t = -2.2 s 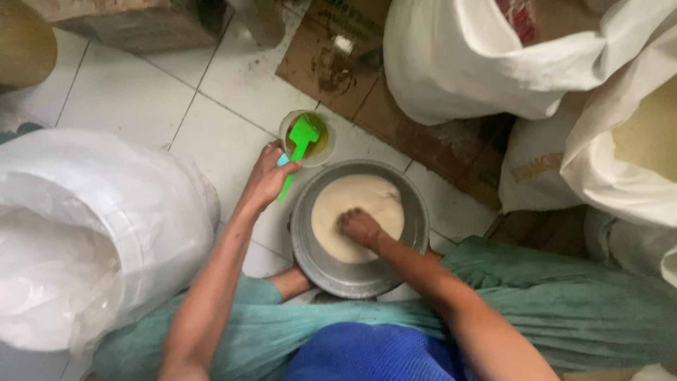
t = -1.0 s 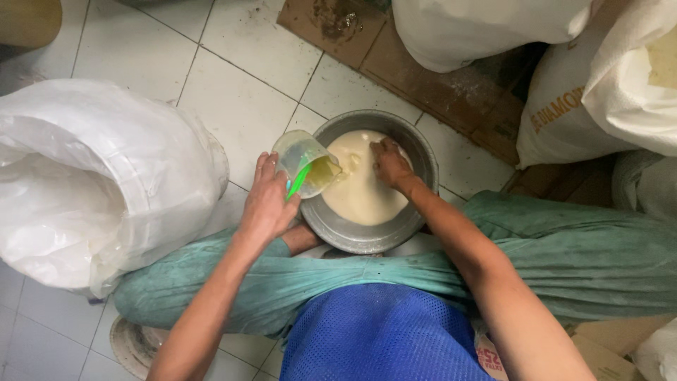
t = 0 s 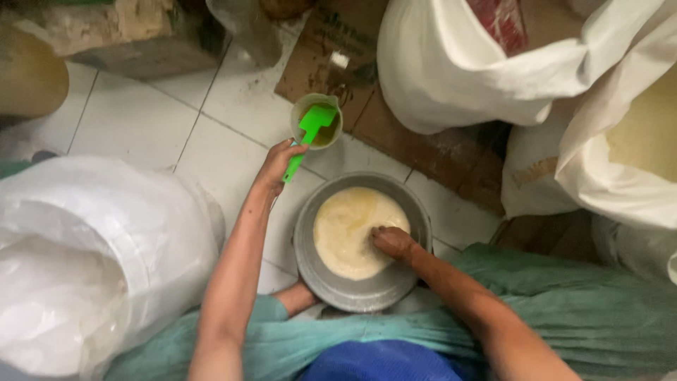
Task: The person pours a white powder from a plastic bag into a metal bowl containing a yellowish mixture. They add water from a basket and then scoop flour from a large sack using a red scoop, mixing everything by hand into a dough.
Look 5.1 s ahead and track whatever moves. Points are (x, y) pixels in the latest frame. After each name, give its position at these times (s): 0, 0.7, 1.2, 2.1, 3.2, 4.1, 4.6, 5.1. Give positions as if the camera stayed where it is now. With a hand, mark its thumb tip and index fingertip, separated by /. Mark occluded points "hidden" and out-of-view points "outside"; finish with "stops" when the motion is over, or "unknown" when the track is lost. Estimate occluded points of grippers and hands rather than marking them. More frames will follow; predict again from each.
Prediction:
clear plastic measuring cup with blue handle: (316, 123) (316, 73) stops
green plastic spatula: (308, 135) (310, 86) stops
red plastic scoop: (497, 23) (497, 23) (497, 23) (461, 19) (473, 81) (516, 18) (327, 212) (333, 230)
left hand: (307, 144)/(302, 138) (304, 52)/(290, 41) outside (409, 71)/(405, 72) (501, 95)/(491, 92) (436, 105)/(446, 99) (311, 276)/(304, 263) (298, 282)/(303, 273)
right hand: (378, 242)/(373, 237) (337, 265)/(330, 254) (357, 221)/(350, 209) (364, 229)/(360, 222) (363, 237)/(356, 212) (359, 229)/(359, 219) (365, 210)/(352, 219) (365, 206)/(344, 213)

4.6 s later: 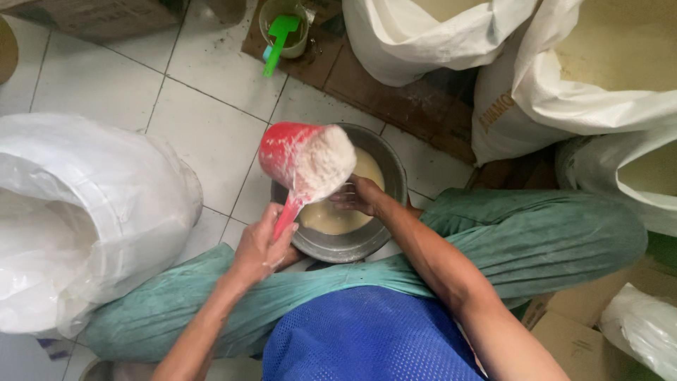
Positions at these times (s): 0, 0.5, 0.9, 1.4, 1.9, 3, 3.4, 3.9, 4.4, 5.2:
red plastic scoop: (304, 161) (312, 186) (322, 195) (292, 186) outside outside outside (373, 70) (320, 180) (301, 175)
left hand: (292, 227)/(285, 216) (282, 241)/(285, 231) (284, 239)/(290, 228) (284, 247)/(280, 237) (413, 1)/outside (453, 22)/(447, 41) outside (319, 164)/(319, 146) (286, 235)/(289, 226) (282, 230)/(284, 221)
right hand: (345, 169)/(332, 180) (345, 167)/(325, 176) (345, 167)/(327, 176) (338, 189)/(346, 175) (325, 191)/(334, 176) (317, 186)/(331, 170) (328, 173)/(343, 156) (342, 167)/(350, 158) (352, 164)/(341, 171) (341, 191)/(344, 165)

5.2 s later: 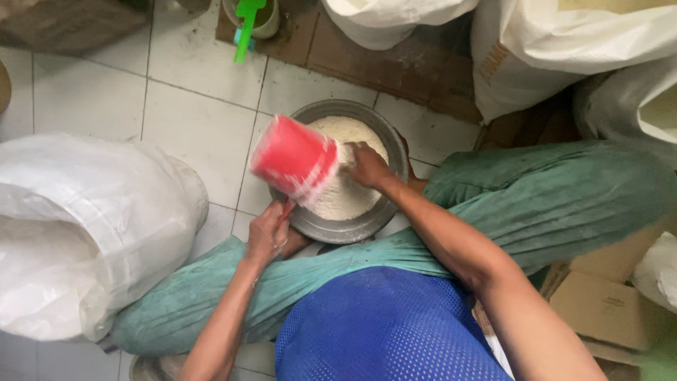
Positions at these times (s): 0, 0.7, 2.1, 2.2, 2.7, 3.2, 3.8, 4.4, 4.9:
red plastic scoop: (296, 161) outside outside outside outside (301, 129) (317, 174) (281, 151) outside
left hand: (286, 219)/(286, 210) (291, 102)/(283, 91) outside outside outside (294, 208)/(286, 194) (280, 211)/(287, 197) (287, 222)/(284, 210) (354, 13)/outside
right hand: (343, 170)/(343, 142) (340, 178)/(336, 173) (331, 176)/(327, 167) (330, 175)/(327, 167) (339, 173)/(333, 159) (353, 139)/(358, 134) (351, 138)/(357, 140) (353, 190)/(346, 177) (338, 178)/(328, 163)

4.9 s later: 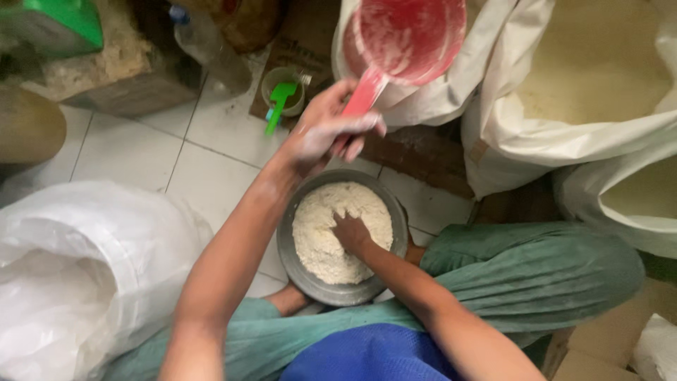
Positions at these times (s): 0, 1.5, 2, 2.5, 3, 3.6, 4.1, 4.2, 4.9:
red plastic scoop: (404, 37) (381, 72) stops
left hand: (368, 120)/(369, 101) (290, 225)/(283, 214) (290, 224)/(283, 216) (292, 221)/(286, 214) (291, 222)/(286, 216) (291, 222)/(285, 217) (294, 220)/(288, 217) (294, 220)/(289, 217) (288, 222)/(283, 221)
right hand: (342, 242)/(334, 228) (355, 246)/(354, 244) (346, 240)/(348, 241) (356, 245)/(357, 242) (373, 247)/(371, 244) (347, 246)/(343, 220) (343, 245)/(344, 242) (358, 248)/(358, 243) (351, 243)/(351, 220)

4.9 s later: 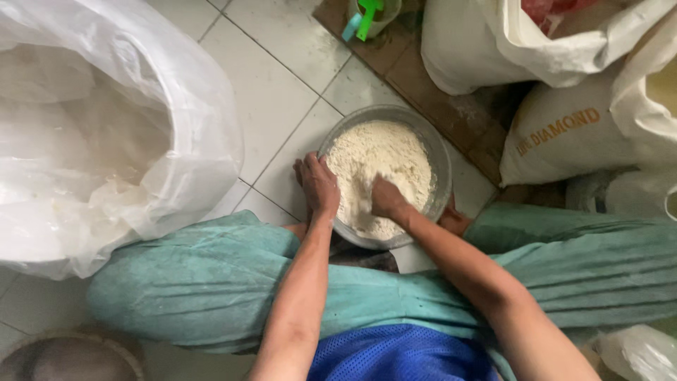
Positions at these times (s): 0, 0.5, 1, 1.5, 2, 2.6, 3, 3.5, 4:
round metal mixing bowl: (382, 177) (382, 177) (382, 177) (382, 177) (383, 160) (379, 159) (369, 154) (363, 147) (365, 145)
left hand: (324, 156)/(318, 154) (312, 155)/(305, 152) (304, 150)/(296, 148) (302, 138)/(295, 136) (295, 149)/(283, 145) (298, 137)/(295, 139) (298, 144)/(297, 146) (286, 147)/(282, 148) (285, 154)/(273, 148)
right hand: (369, 200)/(373, 177) (347, 170)/(348, 164) (347, 170)/(350, 162) (354, 168)/(354, 161) (344, 159)/(343, 154) (348, 178)/(346, 171) (346, 169)/(345, 163) (336, 165)/(332, 158) (329, 157)/(329, 158)

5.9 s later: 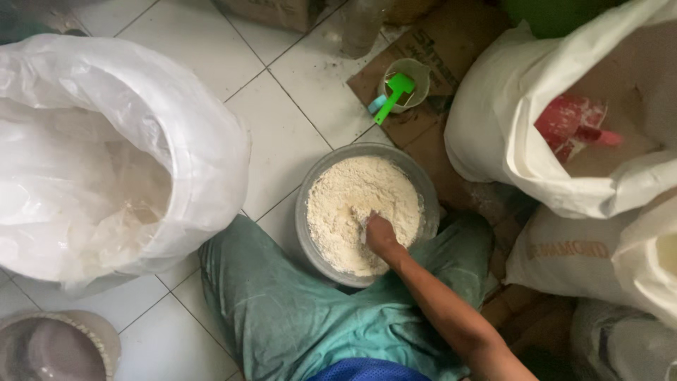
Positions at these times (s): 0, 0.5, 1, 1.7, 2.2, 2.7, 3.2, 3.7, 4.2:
right hand: (364, 227)/(366, 223) (364, 224)/(362, 219) (363, 224)/(364, 222) (383, 231)/(381, 214) (355, 209)/(360, 200) (335, 217)/(336, 219) (371, 218)/(374, 204) (366, 228)/(363, 223) (329, 209)/(330, 206)

